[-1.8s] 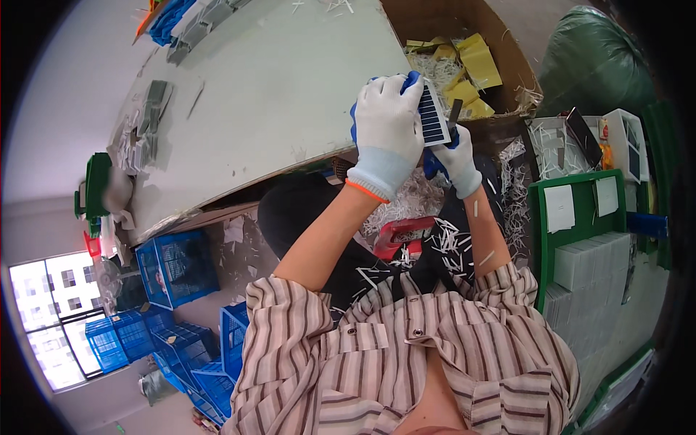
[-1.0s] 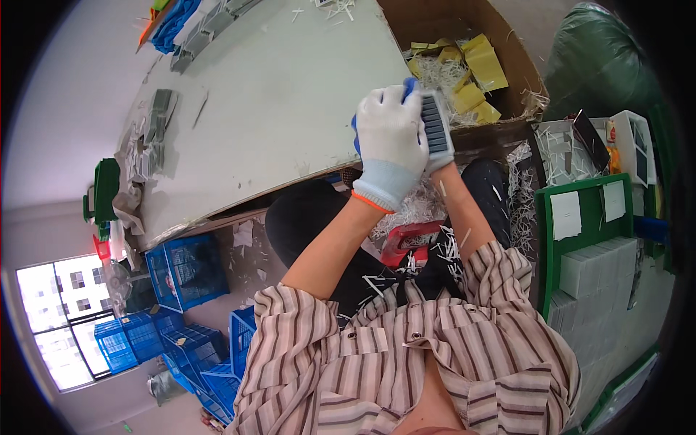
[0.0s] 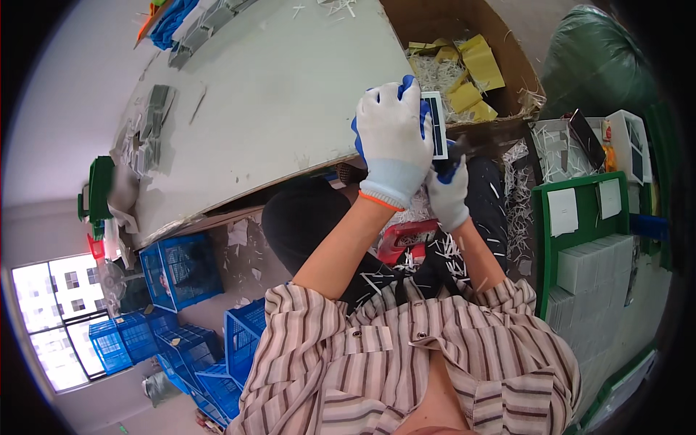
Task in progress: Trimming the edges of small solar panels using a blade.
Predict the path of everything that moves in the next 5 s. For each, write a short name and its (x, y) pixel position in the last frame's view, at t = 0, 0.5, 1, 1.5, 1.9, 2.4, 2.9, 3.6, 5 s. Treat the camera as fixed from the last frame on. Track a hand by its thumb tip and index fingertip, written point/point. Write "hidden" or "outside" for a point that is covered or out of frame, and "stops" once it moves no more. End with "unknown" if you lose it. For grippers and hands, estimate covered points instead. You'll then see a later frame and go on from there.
black utility knife: (449, 161) (430, 184) (410, 208) (448, 157) (479, 114) (552, 180) (558, 256) (591, 217) (549, 175)
small white-edged solar panel: (424, 126) (423, 127) (424, 124) (431, 129) (429, 127) (482, 176) (516, 209) (563, 215) hidden
left hand: (420, 116)/(417, 85) (418, 118)/(413, 82) (420, 114)/(427, 85) (431, 119)/(438, 88) (420, 118)/(425, 71) (456, 195)/(477, 174) (496, 218)/(515, 196) (525, 222)/(531, 236) (548, 206)/(543, 205)
right hand: (437, 154)/(434, 141) (435, 121)/(425, 115) (408, 205)/(408, 198) (431, 108)/(421, 94) (457, 119)/(448, 111) (524, 181)/(524, 161) (545, 239)/(565, 216) (573, 235)/(577, 232) (555, 193)/(566, 202)

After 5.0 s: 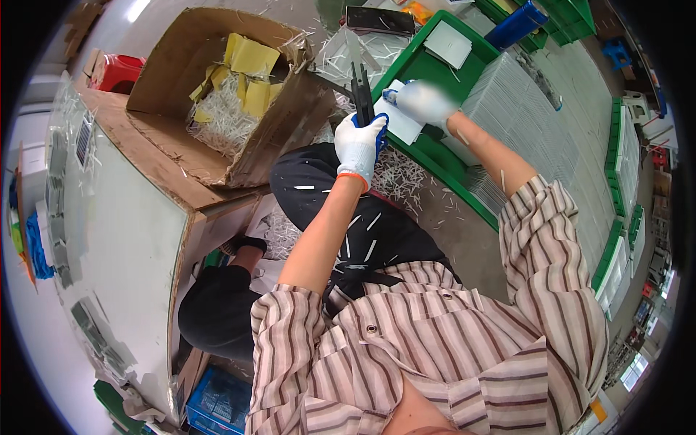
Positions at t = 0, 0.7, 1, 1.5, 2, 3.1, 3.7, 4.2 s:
black utility knife: (361, 92) (361, 91) (354, 104) (360, 117) (361, 122) (361, 128) (346, 132) (335, 146)
stack of white-backed solar panels: (400, 114) (404, 111) (416, 103) (455, 140) (453, 144) (455, 147) (457, 162) (457, 162)
left hand: (385, 118)/(382, 121) (385, 121)/(379, 121) (381, 134)/(378, 135) (384, 149)/(382, 145) (385, 154)/(384, 152) (383, 162)/(382, 156) (370, 167)/(370, 160) (363, 178)/(360, 171)
right hand: (386, 97)/(410, 90) (405, 112)/(396, 104) (422, 100)/(414, 85) (459, 140)/(466, 105) (451, 157)/(458, 105) (443, 157)/(470, 114) (438, 125)/(439, 106) (427, 151)/(434, 145)

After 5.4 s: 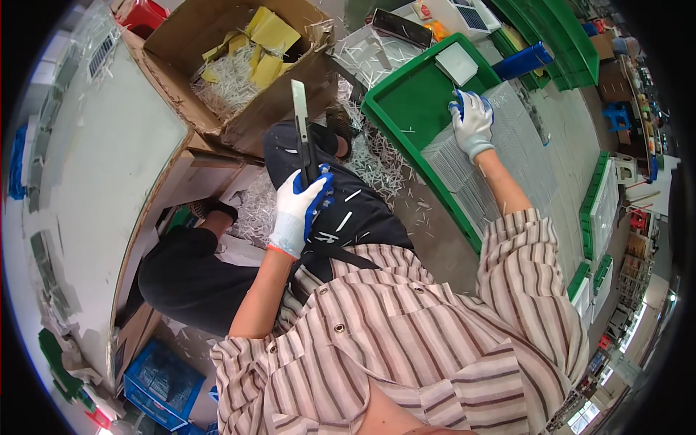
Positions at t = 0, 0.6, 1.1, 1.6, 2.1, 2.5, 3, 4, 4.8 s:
black utility knife: (304, 141) (283, 170) (219, 184) (81, 224) (80, 222) (93, 223) (106, 229) (80, 237) (76, 231)
stack of untrimmed solar panels: hidden (62, 74) (62, 74) (62, 74) (62, 74) (62, 74) (76, 60) (65, 176) (58, 192)
small white-edged solar panel: (101, 54) (101, 54) (101, 54) (101, 54) (101, 54) (101, 54) (101, 54) (101, 54) (126, 42)
left hand: (324, 179)/(324, 171) (306, 212)/(297, 202) (256, 224)/(218, 197) (102, 243)/(76, 237) (96, 244)/(79, 238) (107, 263)/(85, 248) (115, 271)/(97, 253) (95, 272)/(83, 261) (90, 262)/(77, 250)
right hand: (454, 106)/(457, 94) (422, 130)/(422, 118) (322, 178)/(316, 165) (262, 102)/(247, 83) (151, 17)/(151, 6) (87, 27)/(98, 21) (79, 44)/(90, 34) (75, 161)/(80, 142) (147, 35)/(148, 26)

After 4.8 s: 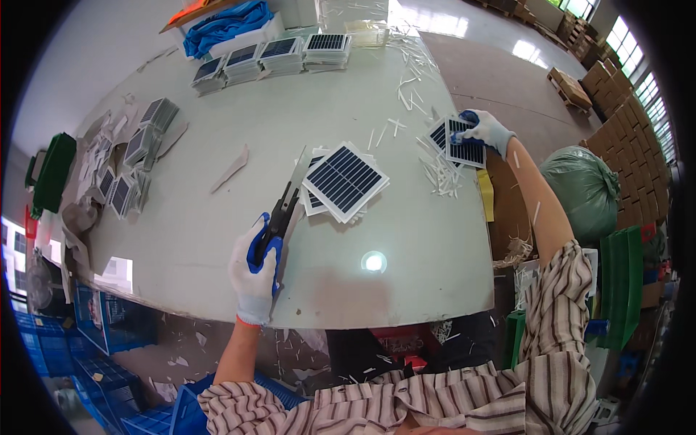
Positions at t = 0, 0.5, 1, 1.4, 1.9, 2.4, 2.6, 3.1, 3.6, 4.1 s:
black utility knife: (284, 209) (281, 204) (285, 202) (282, 202) (282, 201) (246, 192) (220, 200) (468, 310) (502, 341) (495, 337)
small white-edged solar panel: (467, 144) (410, 222) stops
small white-edged solar panel: hidden (460, 140) (430, 179) (385, 273) stops
small white-edged solar panel: hidden hidden (433, 126) (427, 126) (468, 144) (402, 229) (397, 230) (397, 230) (402, 227) (394, 246)
left hand: (271, 251)/(263, 222) (272, 240)/(264, 216) (275, 240)/(267, 216) (273, 240)/(265, 215) (270, 239)/(262, 216) (245, 226)/(239, 207) (231, 234)/(223, 216) (429, 348)/(433, 326) (405, 244)/(394, 211) (384, 269)/(384, 235)
right hand: (458, 139)/(457, 126) (467, 127)/(473, 118) (440, 162)/(440, 152) (425, 161)/(432, 135) (468, 154)/(473, 135) (435, 224)/(448, 196) (475, 236)/(486, 220) (464, 323)/(453, 301) (506, 341)/(494, 334) (487, 343)/(481, 340)

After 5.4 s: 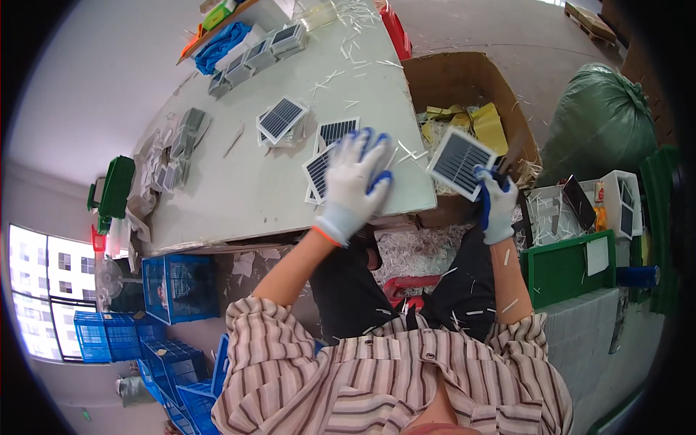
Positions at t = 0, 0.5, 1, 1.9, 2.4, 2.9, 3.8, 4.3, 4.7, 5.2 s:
black utility knife: (502, 169) (537, 177) (457, 161) (481, 201) (460, 207) (455, 193) (451, 207) (449, 214) (452, 213) (453, 200)
small white-edged solar panel: (462, 163) (503, 141) (420, 183) (429, 183) (416, 184) (430, 190) (435, 193) (430, 188) (432, 187) (422, 184)
left hand: (383, 174)/(384, 143) (447, 173)/(435, 138) (400, 174)/(392, 142) (429, 176)/(423, 149) (421, 179)/(425, 155) (425, 178)/(428, 159) (436, 185)/(437, 158) (422, 175)/(425, 158) (429, 177)/(428, 153) (415, 184)/(414, 154)
right hand: (481, 170)/(479, 168) (517, 171)/(520, 161) (443, 184)/(445, 184) (478, 207)/(475, 196) (437, 211)/(440, 213) (431, 205)/(432, 205) (441, 167)/(424, 154) (421, 225)/(423, 221) (432, 205)/(441, 193) (430, 206)/(432, 202)

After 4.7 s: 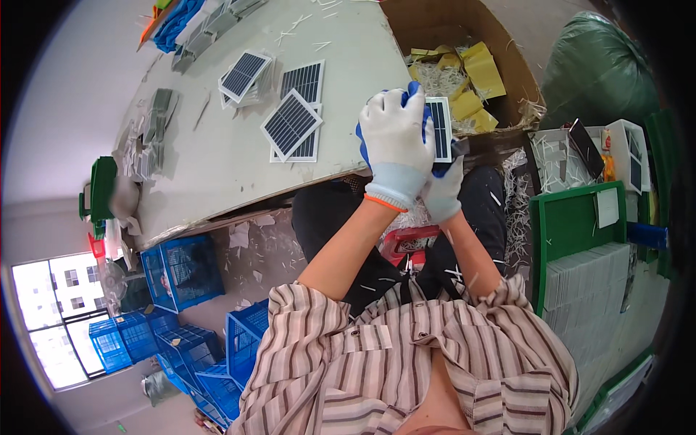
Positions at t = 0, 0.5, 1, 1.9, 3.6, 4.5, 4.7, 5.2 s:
black utility knife: (452, 158) (452, 143) (416, 208) (452, 153) (587, 202) (454, 134) (417, 210) hidden
small white-edged solar panel: (290, 124) (290, 124) (290, 124) (290, 124) (272, 112) (430, 132) (424, 132) (431, 138)
small white-edged solar panel: (427, 129) (409, 136) (417, 138) (409, 140) (559, 196) (557, 221) stops
left hand: (422, 118)/(419, 90) (407, 127)/(402, 92) (415, 119)/(422, 95) (411, 133)/(409, 98) (297, 122)/(298, 94) (418, 124)/(420, 97) (416, 119)/(419, 97) (428, 136)/(429, 100)
right hand: (429, 151)/(437, 136) (427, 151)/(429, 147) (412, 213)/(415, 205) (426, 164)/(427, 157) (564, 204)/(569, 202) (430, 151)/(431, 146) (414, 210)/(416, 200) (432, 107)/(408, 100)

